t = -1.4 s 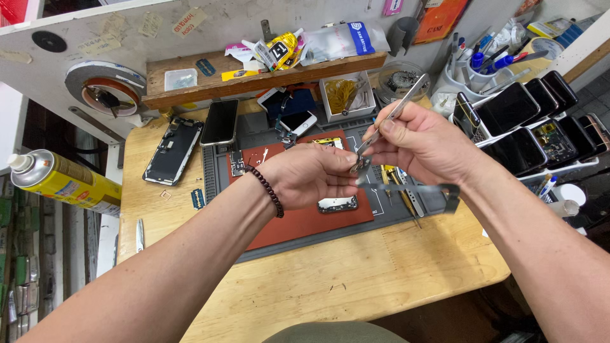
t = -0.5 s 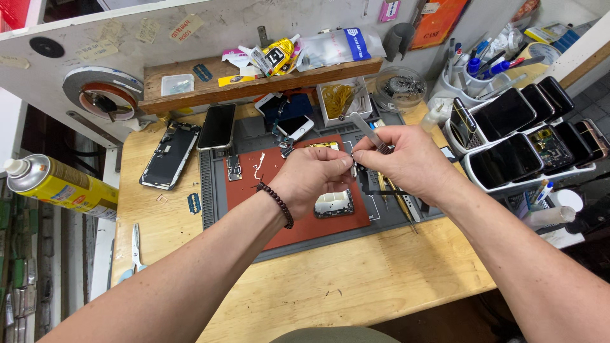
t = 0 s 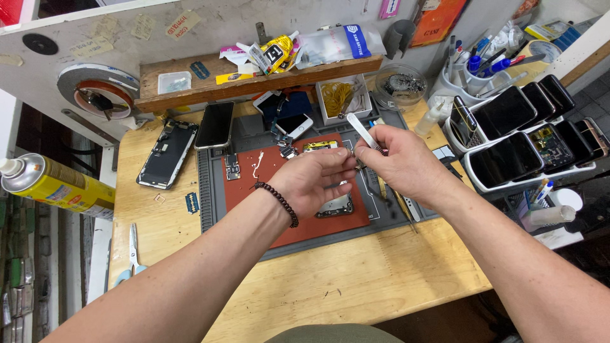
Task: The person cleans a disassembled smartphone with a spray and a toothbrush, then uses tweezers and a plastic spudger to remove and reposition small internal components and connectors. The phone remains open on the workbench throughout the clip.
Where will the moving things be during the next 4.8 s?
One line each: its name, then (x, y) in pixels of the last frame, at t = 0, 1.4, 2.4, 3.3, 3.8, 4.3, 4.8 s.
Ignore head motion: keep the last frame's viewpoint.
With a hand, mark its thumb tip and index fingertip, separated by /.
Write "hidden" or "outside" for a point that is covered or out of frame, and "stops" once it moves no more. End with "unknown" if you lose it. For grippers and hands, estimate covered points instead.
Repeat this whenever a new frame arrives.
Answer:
metal tweezers: (365, 135) hidden hidden (366, 194) stops
black flex cable: hidden (333, 160) (356, 157) (360, 52) (340, 50) (334, 54) (334, 54)
tiny metal phone component: hidden hidden hidden hidden hidden (321, 155) (323, 168)
left hand: (342, 151)/(347, 152) (308, 147)/(310, 147) (283, 145)/(290, 146) (281, 151)/(292, 152) (288, 150)/(299, 151) (308, 153)/(318, 156) (314, 171)/(324, 174)
right hand: (358, 151)/(359, 156) (351, 164)/(344, 169) (365, 151)/(364, 157) (388, 51)/(384, 58) (372, 44)/(380, 37) (327, 161)/(325, 150) (332, 174)/(328, 167)

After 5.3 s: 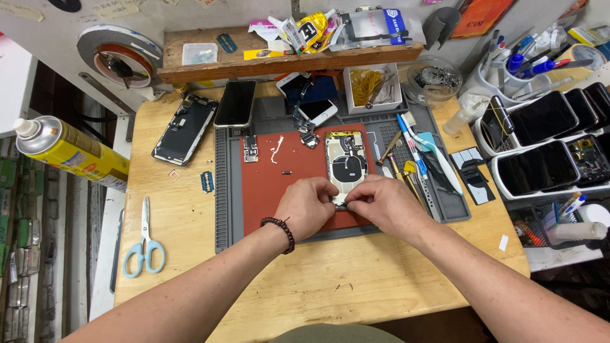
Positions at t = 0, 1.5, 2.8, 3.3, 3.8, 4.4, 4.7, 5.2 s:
open gold phone housing: (347, 168) (346, 169) (388, 100) (400, 81) (361, 83) (297, 106) (300, 110) (305, 115)
tiny metal phone component: (341, 205) (341, 206) hidden hidden hidden (353, 181) stops
left hand: (329, 206)/(333, 196) (321, 194)/(324, 189) (344, 147)/(348, 136) (341, 125)/(345, 112) (338, 135)/(347, 109) (296, 142)/(302, 127) (298, 145)/(303, 130) (303, 149)/(308, 133)
right hand: (351, 206)/(350, 201) (348, 211)/(347, 207) (423, 128)/(420, 132) (433, 102)/(421, 100) (415, 118)/(407, 116) (358, 183)/(358, 178) stops

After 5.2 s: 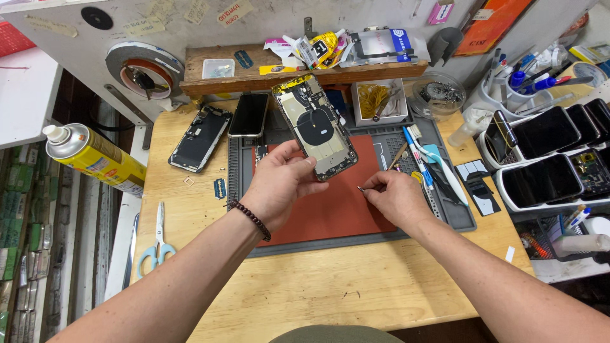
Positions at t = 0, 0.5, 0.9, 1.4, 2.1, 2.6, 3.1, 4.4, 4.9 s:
open gold phone housing: (315, 127) (316, 130) (322, 139) (335, 149) (330, 137) (323, 119) (304, 121) outside outside
white and teal toothbrush: (439, 164) (439, 164) (439, 164) (439, 164) (426, 148) (429, 142) (412, 160) hidden hidden
yellow spray can: (98, 159) (98, 159) (98, 159) (98, 159) (98, 159) (98, 159) (98, 159) (98, 159) (57, 136)
left hand: (312, 159)/(317, 144) (313, 160)/(318, 147) (320, 164)/(329, 156) (290, 111)/(352, 123) (279, 113)/(352, 119) (291, 121)/(333, 107) (294, 122)/(322, 101) outside outside
right hand: (367, 193)/(366, 189) (369, 194)/(366, 189) (376, 161)/(363, 165) (380, 164)/(363, 165) (431, 154)/(433, 146) (424, 154)/(426, 142) (404, 166)/(402, 152) (142, 165)/(131, 98) (62, 143)/(62, 83)

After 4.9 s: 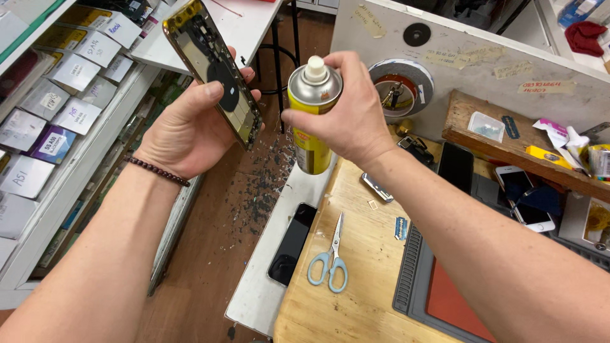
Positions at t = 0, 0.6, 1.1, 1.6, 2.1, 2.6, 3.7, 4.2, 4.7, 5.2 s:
open gold phone housing: (214, 74) (227, 78) (251, 77) (244, 75) (243, 73) (234, 72) (216, 73) (217, 75) (236, 82) (323, 125)
white and teal toothbrush: hidden hidden (499, 302) (499, 302) (499, 302) (499, 302) (499, 302) (499, 302) (499, 302) (501, 278)
yellow spray can: (314, 119) (333, 171) (361, 188) (352, 178) (346, 176) (336, 182) (328, 134) (327, 140) (329, 131) (329, 131)
left hand: (218, 90)/(232, 54) (228, 88)/(245, 66) (223, 74)/(268, 65) (222, 77)/(265, 68) (220, 75)/(260, 66) (216, 74)/(254, 64) (196, 71)/(232, 63) (184, 61)/(239, 57) (223, 64)/(246, 74) (303, 106)/(342, 113)
right hand: (291, 118)/(326, 68) (275, 137)/(299, 81) (307, 163)/(299, 101) (289, 158)/(282, 107) (284, 157)/(279, 109) (273, 168)/(265, 117) (313, 133)/(336, 77) (311, 145)/(342, 72) (519, 245)/(527, 245) (464, 263)/(463, 258)

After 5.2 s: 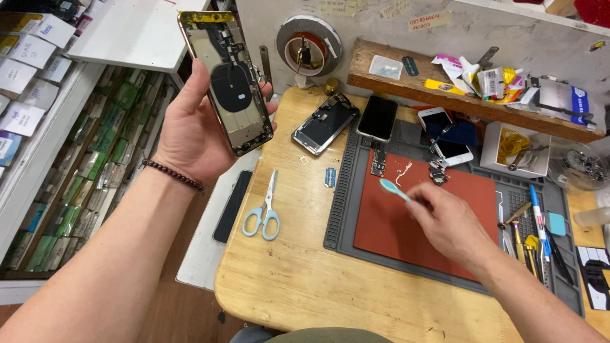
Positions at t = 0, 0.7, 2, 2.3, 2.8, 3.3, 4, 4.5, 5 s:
open gold phone housing: (227, 84) (98, 57) (106, 84) (152, 111) (146, 120) stops
white and teal toothbrush: (424, 210) (192, 130) (179, 84) (132, 89) (159, 83) (129, 102) (157, 75) (175, 79) (169, 81)
left hand: (194, 63)/(250, 72) (47, 45)/(116, 45) (24, 64)/(113, 66) (116, 123)/(151, 103) (130, 125)/(149, 104) (133, 126)/(158, 108) (135, 126)/(158, 107) (132, 124)/(152, 106) (130, 129)/(158, 108)
right hand: (404, 207)/(405, 203) (200, 137)/(200, 130) (194, 97)/(192, 82) (156, 106)/(131, 66) (179, 102)/(157, 71) (160, 118)/(123, 83) (184, 98)/(157, 59) (194, 95)/(171, 65) (193, 102)/(172, 72)

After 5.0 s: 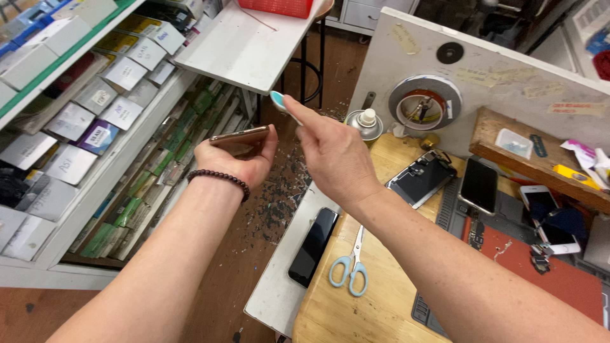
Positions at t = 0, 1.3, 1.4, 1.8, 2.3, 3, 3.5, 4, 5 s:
open gold phone housing: (239, 140) (222, 63) (224, 64) (337, 108) (473, 263) (470, 285) (479, 291) (505, 298) (519, 299)
white and teal toothbrush: (295, 117) (291, 137) (289, 144) (366, 206) (576, 333) outside outside stops
tiny metal phone component: hidden hidden hidden (580, 336) (580, 336) (580, 336) (588, 339) outside outside
left hand: (223, 145)/(251, 129) (188, 44)/(239, 51) (192, 46)/(247, 53) (287, 65)/(366, 100) (472, 226)/(497, 253) (474, 265)/(459, 264) (462, 275)/(461, 264) (478, 278)/(480, 267) (477, 333)/(477, 324)
right hand: (302, 136)/(289, 105) (293, 147)/(279, 111) (293, 157)/(281, 123) (353, 206)/(349, 205) (563, 309)/(562, 304) (552, 331)/(553, 323) (540, 313)/(539, 312) outside/(505, 340) (492, 339)/(490, 337)

